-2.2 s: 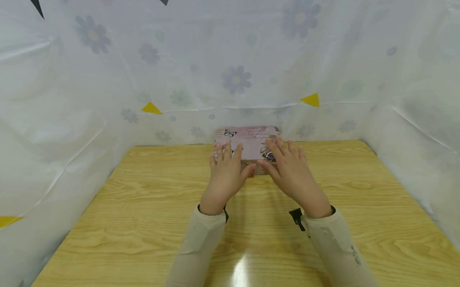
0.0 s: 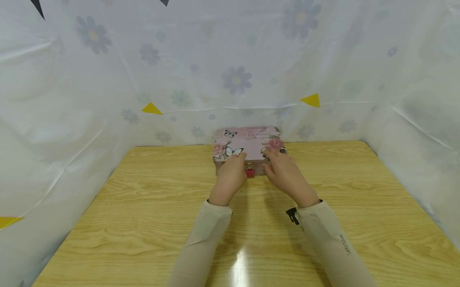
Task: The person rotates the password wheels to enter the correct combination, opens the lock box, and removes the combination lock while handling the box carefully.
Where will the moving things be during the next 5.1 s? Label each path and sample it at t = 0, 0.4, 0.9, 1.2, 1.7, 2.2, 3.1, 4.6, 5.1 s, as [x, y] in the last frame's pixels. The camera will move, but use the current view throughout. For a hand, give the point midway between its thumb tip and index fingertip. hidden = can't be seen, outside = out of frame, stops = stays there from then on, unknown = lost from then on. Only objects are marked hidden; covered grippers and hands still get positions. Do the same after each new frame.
left hand: [247, 162] [247, 167] [247, 174] [246, 174] [246, 176] [247, 175] stops
right hand: [265, 159] [265, 163] [263, 167] [263, 168] [260, 170] [257, 171] [254, 172] [258, 172] [258, 173]

